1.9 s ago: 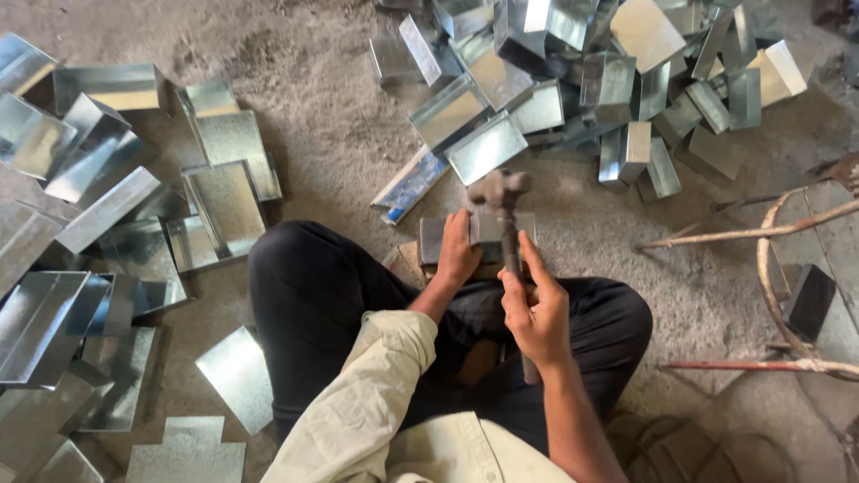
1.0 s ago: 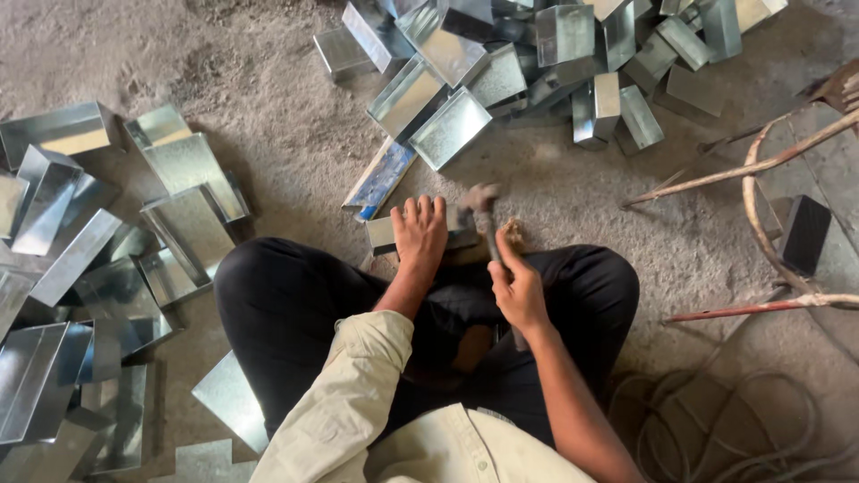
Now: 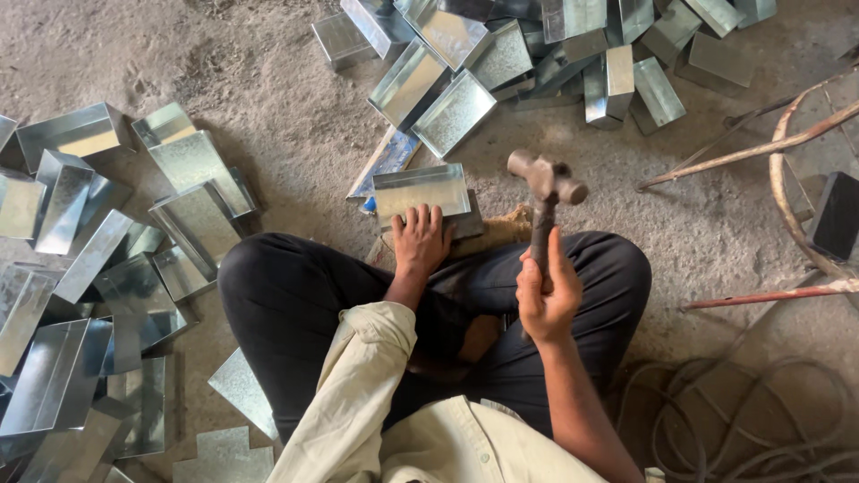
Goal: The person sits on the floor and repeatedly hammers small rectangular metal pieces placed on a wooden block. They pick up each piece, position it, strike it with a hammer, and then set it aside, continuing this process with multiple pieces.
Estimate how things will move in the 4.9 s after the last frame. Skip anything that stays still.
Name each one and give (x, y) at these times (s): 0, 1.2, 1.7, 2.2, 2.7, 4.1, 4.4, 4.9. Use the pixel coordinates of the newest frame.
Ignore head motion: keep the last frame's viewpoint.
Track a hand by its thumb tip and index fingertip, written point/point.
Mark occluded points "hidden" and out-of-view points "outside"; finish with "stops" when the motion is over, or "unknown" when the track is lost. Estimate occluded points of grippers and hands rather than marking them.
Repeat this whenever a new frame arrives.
ball-peen hammer: (542, 223) (577, 263) (508, 253) (526, 296) (512, 273) (560, 214) (506, 223) (523, 208)
folded sheet-metal tray: (421, 196) (418, 213) (418, 196) (448, 220) (447, 198) (423, 209) (420, 215) (465, 194)
left hand: (452, 225)/(433, 215) (443, 183)/(421, 199) (430, 173)/(421, 194) (421, 210)/(430, 229) (439, 193)/(432, 194) (443, 202)/(445, 190) (440, 198)/(440, 192) (447, 212)/(440, 188)
right hand: (531, 264)/(552, 231) (543, 293)/(595, 268) (499, 265)/(516, 225) (512, 329)/(543, 287) (511, 301)/(522, 263) (539, 245)/(570, 207) (498, 231)/(510, 193) (501, 237)/(525, 191)

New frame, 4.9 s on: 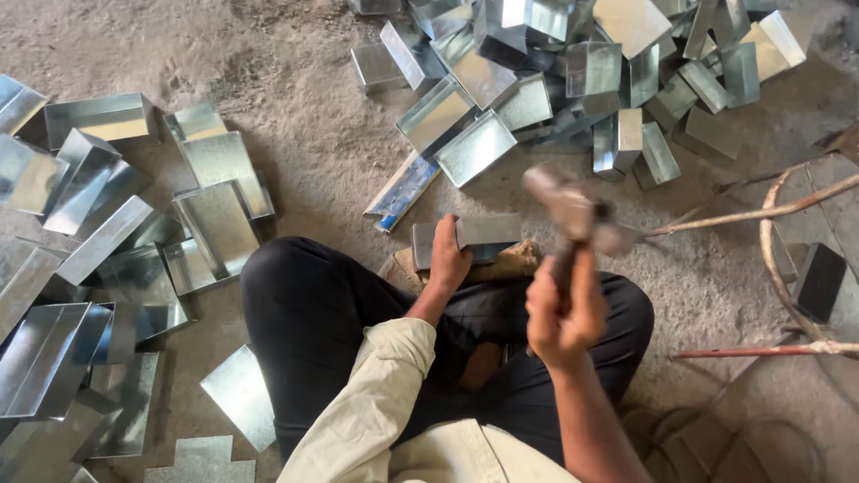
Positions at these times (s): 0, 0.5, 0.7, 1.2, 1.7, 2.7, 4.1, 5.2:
ball-peen hammer: (566, 252) (489, 251) (528, 261) (590, 283) (522, 278) (567, 299) (528, 287) (506, 282)
folded sheet-metal tray: (483, 232) (486, 232) (481, 236) (439, 239) (440, 232) (470, 234) (438, 257) (473, 176)
left hand: (464, 247)/(461, 223) (465, 247)/(462, 220) (462, 243)/(464, 220) (466, 254)/(455, 232) (469, 259)/(452, 245) (448, 212)/(444, 239) (466, 226)/(437, 245) (454, 176)/(432, 146)
right hand: (541, 277)/(571, 237) (490, 269)/(496, 229) (520, 284)/(536, 244) (573, 308)/(607, 269) (517, 291)/(534, 265) (551, 321)/(581, 284) (520, 292)/(537, 264) (498, 293)/(512, 271)

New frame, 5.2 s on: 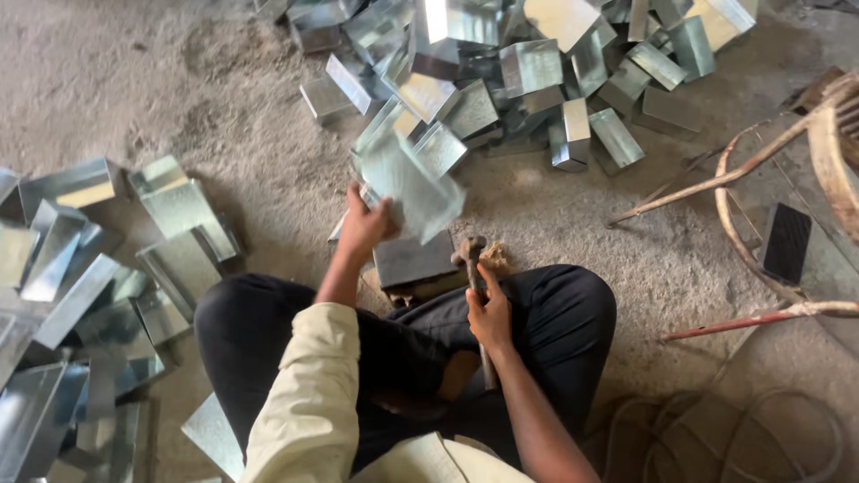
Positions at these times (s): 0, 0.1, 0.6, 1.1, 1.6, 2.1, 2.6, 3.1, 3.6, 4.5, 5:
ball-peen hammer: (475, 279) (475, 286) (470, 288) (454, 284) (465, 261) (469, 266) (462, 261) (452, 254) (478, 256) (483, 262) (435, 261)
folded sheet-metal tray: (409, 185) (420, 39) hidden hidden hidden hidden hidden hidden hidden hidden hidden
folded sheet-metal tray: (215, 435) (215, 435) (215, 435) (200, 449) outside (357, 233) (413, 257) (383, 264) (386, 253) (417, 248) (425, 252)
left hand: (391, 189)/(368, 165) (343, 176)/(313, 131) (197, 437)/(135, 456) (263, 407)/(206, 420) (15, 412)/(18, 389) (343, 220)/(345, 208) (406, 248)/(405, 227) (373, 252)/(394, 227) (408, 249)/(415, 228) (410, 263)/(404, 238) (425, 261)/(417, 236)
right hand: (469, 292)/(480, 268) (470, 295)/(477, 269) (466, 301)/(471, 271) (447, 293)/(452, 266) (456, 277)/(464, 253) (474, 272)/(484, 250) unknown

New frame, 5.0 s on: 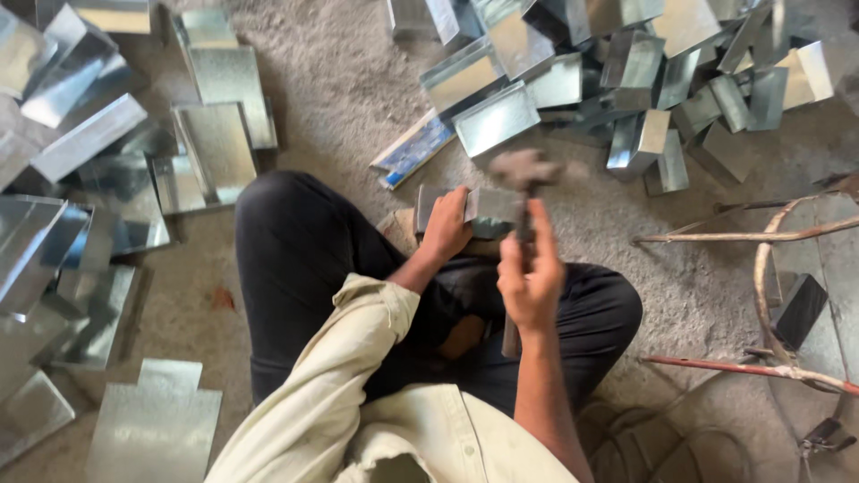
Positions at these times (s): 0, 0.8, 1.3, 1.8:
ball-peen hammer: (523, 225) (532, 231) (575, 252) (520, 262)
folded sheet-metal tray: (481, 211) (483, 210) (435, 206) (445, 204)
left hand: (465, 219)/(468, 192) (468, 215)/(472, 191) (471, 222)/(455, 191) (461, 246)/(454, 219)
right hand: (511, 240)/(535, 198) (523, 247)/(542, 205) (556, 277)/(590, 241) (511, 279)/(531, 249)

